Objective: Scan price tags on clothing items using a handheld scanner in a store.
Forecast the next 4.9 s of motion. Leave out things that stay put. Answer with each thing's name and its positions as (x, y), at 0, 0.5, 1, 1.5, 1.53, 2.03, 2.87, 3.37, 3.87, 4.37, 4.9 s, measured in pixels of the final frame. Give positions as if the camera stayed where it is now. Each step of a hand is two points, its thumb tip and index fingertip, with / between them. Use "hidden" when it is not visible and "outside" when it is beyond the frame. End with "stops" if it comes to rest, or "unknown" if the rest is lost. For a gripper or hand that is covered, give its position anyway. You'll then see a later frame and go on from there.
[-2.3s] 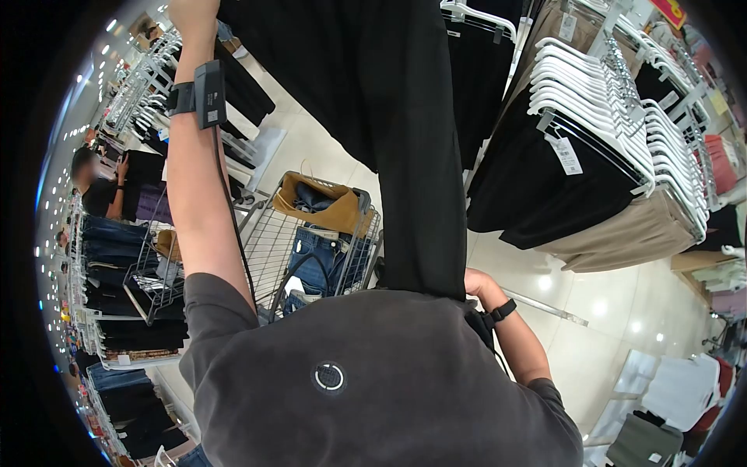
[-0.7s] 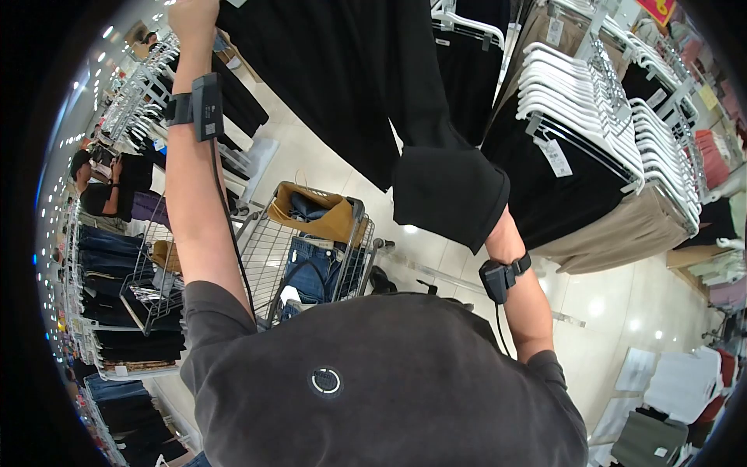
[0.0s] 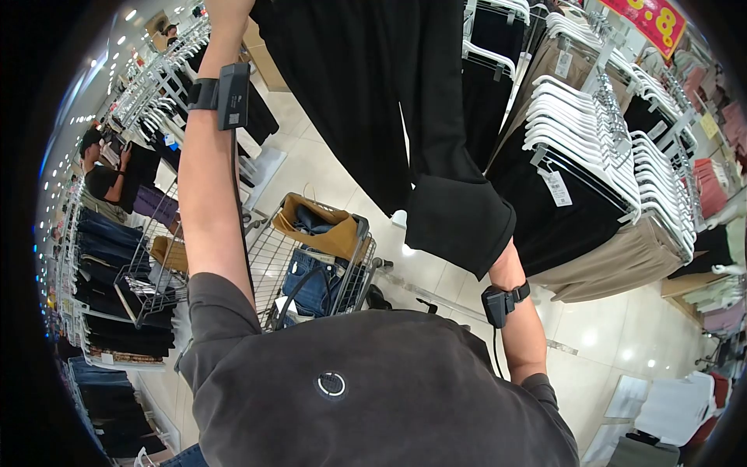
black trousers on a white clip hanger: (379, 93) (389, 82) (389, 85) (395, 83) (395, 83) (406, 84) (458, 107) (506, 101) (512, 139) (499, 120) (498, 109)
left hand: outside outside outside outside outside outside outside (413, 90)/(420, 60) (404, 126)/(414, 125) (405, 161)/(412, 146) (391, 154)/(391, 146)
right hand: (463, 210)/(439, 192) (487, 202)/(452, 195) unknown

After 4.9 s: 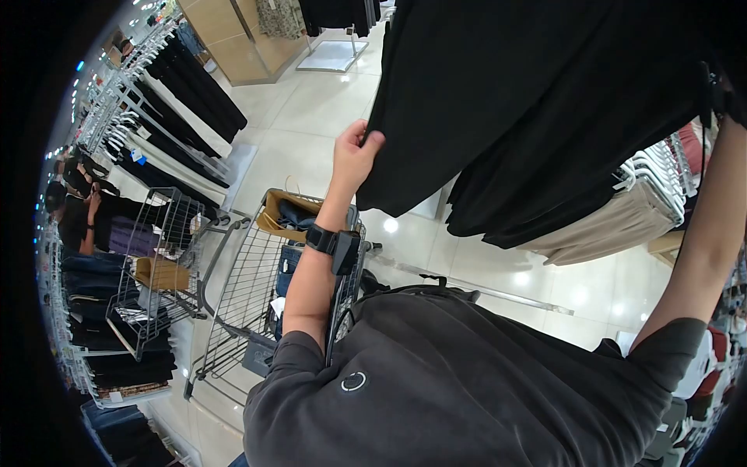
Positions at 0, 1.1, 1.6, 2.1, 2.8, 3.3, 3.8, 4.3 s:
black trousers on a white clip hanger: (519, 88) (539, 71) (536, 59) (533, 49) (526, 63) (621, 122) (534, 71) (485, 27)
left hand: (389, 137)/(387, 128) (378, 220)/(377, 211) unknown

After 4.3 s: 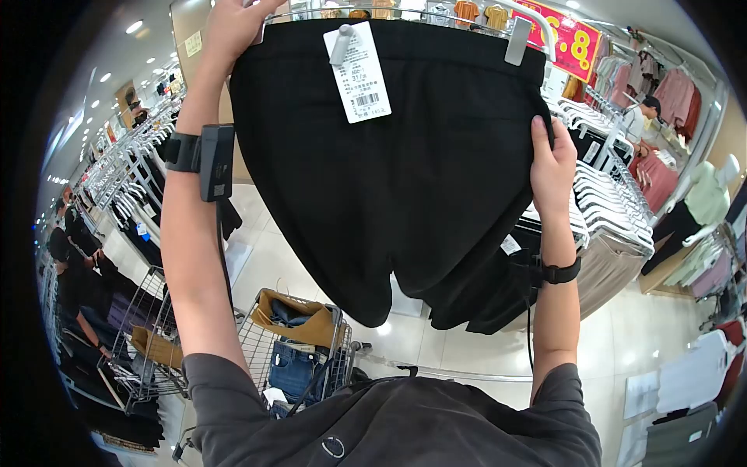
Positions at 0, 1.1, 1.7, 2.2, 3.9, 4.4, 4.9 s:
black trousers on a white clip hanger: (391, 163) (409, 186) (419, 206) (438, 210) hidden hidden (406, 196)
left hand: outside (315, 16)/(302, 22) (365, 52)/(352, 53) (328, 167)/(346, 166) unknown
right hand: (538, 115)/(525, 119) (548, 125)/(538, 134) (482, 72)/(498, 48) (502, 38)/(524, 32) unknown

